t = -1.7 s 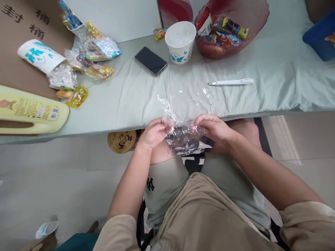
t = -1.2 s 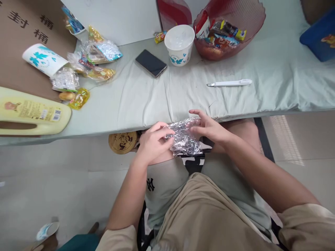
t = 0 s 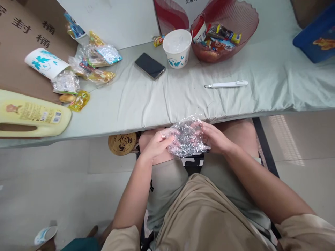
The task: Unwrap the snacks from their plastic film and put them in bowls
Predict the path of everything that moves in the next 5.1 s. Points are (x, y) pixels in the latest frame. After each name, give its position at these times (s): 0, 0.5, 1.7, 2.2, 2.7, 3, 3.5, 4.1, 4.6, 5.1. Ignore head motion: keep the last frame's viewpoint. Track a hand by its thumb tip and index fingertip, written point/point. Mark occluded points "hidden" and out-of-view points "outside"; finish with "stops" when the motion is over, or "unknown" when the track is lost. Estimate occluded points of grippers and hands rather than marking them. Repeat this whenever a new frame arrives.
clear plastic film: (187, 137) (187, 140) (185, 33) hidden hidden hidden hidden hidden hidden hidden
clear plastic film: (102, 76) (102, 76) (102, 76) (102, 76) (102, 76) (102, 76) (103, 76) (157, 101) (182, 103) (188, 89)
yellow snack packet: (104, 76) (104, 76) (104, 76) (104, 76) (104, 76) (104, 76) (104, 75) (157, 102) (180, 99) (187, 85)
left hand: (178, 137)/(181, 134) (170, 138)/(172, 139) (158, 107)/(154, 100) (160, 109)/(159, 105) (161, 108)/(161, 110) (151, 103)/(151, 103) (113, 82)/(105, 78) (145, 93)/(147, 97) (173, 97)/(173, 97) (180, 90)/(180, 90)
right hand: (195, 130)/(190, 129) (202, 129)/(199, 134) (191, 48)/(188, 43) unknown

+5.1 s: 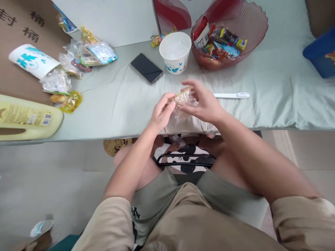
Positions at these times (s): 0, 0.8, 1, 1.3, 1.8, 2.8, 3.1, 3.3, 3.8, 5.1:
clear plastic film: (184, 102) (164, 87) (176, 94) (167, 88) (182, 98) (183, 99) (185, 94) (177, 97) (179, 91) (179, 96)
yellow snack packet: (183, 98) (165, 88) (175, 95) (167, 90) (180, 97) (180, 99) (179, 100) (179, 100) (177, 99) (222, 17)
white utility knife: (229, 96) (215, 89) (190, 97) (203, 97) (215, 89) stops
left hand: (176, 102)/(176, 101) (169, 93)/(158, 95) (178, 103)/(167, 99) (169, 92)/(158, 95) (179, 101)/(171, 93) (167, 105)/(164, 89) (167, 97)/(162, 100) (159, 95)/(156, 93) (161, 95)/(151, 95) (154, 95)/(145, 97)
right hand: (176, 108)/(177, 88) (213, 93)/(209, 93) (193, 98)/(189, 100) (205, 98)/(202, 99) (201, 100)/(195, 92) (214, 83)/(210, 84) (206, 90)/(205, 75) (195, 104)/(191, 100) (187, 112)/(185, 115) unknown

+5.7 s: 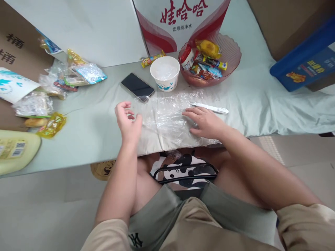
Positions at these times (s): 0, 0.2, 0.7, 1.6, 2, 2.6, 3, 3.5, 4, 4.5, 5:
clear plastic film: (170, 119) (176, 118) (171, 123) (171, 128) (170, 138) (172, 141) (175, 120) (174, 128) (180, 135) (175, 122) (176, 126)
left hand: (141, 117)/(134, 105) (168, 127)/(169, 121) (152, 130)/(153, 134) (149, 126)/(151, 125) (137, 110)/(135, 115) (127, 99)/(146, 106) (167, 117)/(178, 118) (158, 129)/(160, 125) (165, 134)/(169, 122) (170, 118)/(166, 114) (160, 120)/(157, 124)
right hand: (192, 129)/(182, 115) (192, 129)/(181, 115) (191, 129)/(181, 116) (195, 119)/(197, 121) (199, 135)/(201, 131) (176, 132)/(182, 135) (184, 114)/(186, 118) (192, 120)/(184, 112) (186, 114)/(188, 100) (183, 121)/(184, 120) (196, 111)/(193, 116)

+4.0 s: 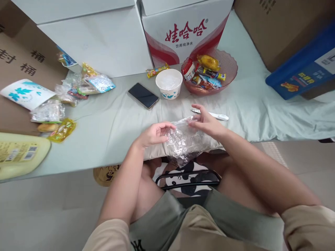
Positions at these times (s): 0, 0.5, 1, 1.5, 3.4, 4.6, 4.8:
clear plastic film: (183, 139) (178, 128) (180, 131) (182, 118) hidden hidden hidden
white utility knife: (213, 114) (213, 114) (213, 114) (213, 114) (213, 114) (213, 114) (198, 116)
clear plastic film: (102, 83) (102, 83) (102, 83) (102, 83) (102, 83) (177, 114) (172, 118)
blue and pink snack packets: (103, 84) (103, 84) (103, 84) (103, 84) (103, 84) (176, 114) (172, 119)
left hand: (169, 138)/(173, 128) (174, 124)/(170, 120) (165, 126)/(162, 129) (177, 126)/(173, 121) (146, 115)/(148, 126) (162, 125)/(161, 111) (163, 123)/(159, 112)
right hand: (189, 120)/(190, 107) (186, 127)/(187, 126) (198, 117)/(196, 122) (190, 120)/(194, 121) (138, 66)/(152, 69) (168, 149)/(161, 150) (195, 120)/(191, 114)

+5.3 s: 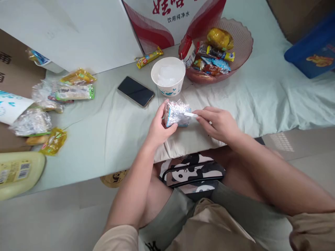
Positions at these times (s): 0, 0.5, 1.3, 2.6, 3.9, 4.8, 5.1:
white utility knife: (196, 116) (208, 110) (213, 117) stops
clear plastic film: (177, 114) (167, 116) (172, 118) (187, 116) (178, 132) (173, 126) (178, 124)
blue and pink snack packets: (177, 114) (167, 117) (177, 120) (189, 118) (182, 137) (189, 136) (215, 105)
left hand: (179, 124)/(169, 100) (168, 125)/(161, 110) (142, 120)/(136, 116) (168, 121)/(169, 116) (167, 127)/(162, 129) (154, 115)/(148, 118) (147, 115)/(142, 117)
right hand: (197, 116)/(190, 115) (207, 114)/(203, 109) (201, 114)/(194, 116) (208, 116)/(202, 115) (190, 134)/(185, 131) (192, 142)/(192, 136) (213, 100)/(214, 96)

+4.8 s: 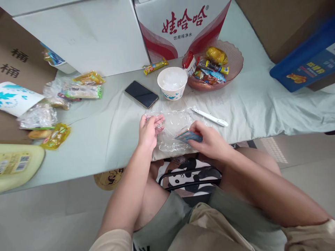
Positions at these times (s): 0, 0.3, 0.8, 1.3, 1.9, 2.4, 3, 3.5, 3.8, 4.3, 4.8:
white utility knife: (210, 117) (210, 117) (210, 117) (210, 117) (210, 117) (210, 117) (198, 107) (219, 112) stops
clear plastic film: (173, 130) (177, 128) (182, 130) (171, 135) (178, 131) (175, 127) (182, 133) (179, 132) (178, 128) (179, 140) (181, 136)
blue and pink snack packets: (188, 135) (212, 109) (222, 69) stops
left hand: (158, 114)/(152, 118) (151, 114)/(147, 117) (156, 114)/(151, 116) (121, 117)/(119, 120) (168, 147)/(168, 125) (150, 156)/(149, 159) (178, 141)/(177, 124) (172, 142)/(169, 123) (161, 137)/(160, 126) (152, 142)/(146, 135) (150, 119)/(147, 112)
right hand: (192, 140)/(192, 134) (211, 103)/(212, 100) (199, 116)/(197, 113) (194, 137)/(182, 122) (191, 129)/(184, 116) (187, 138)/(183, 119) (194, 122)/(188, 122) (190, 132)/(184, 122) (193, 130)/(190, 117) (206, 125)/(208, 129) (205, 128)/(201, 115)

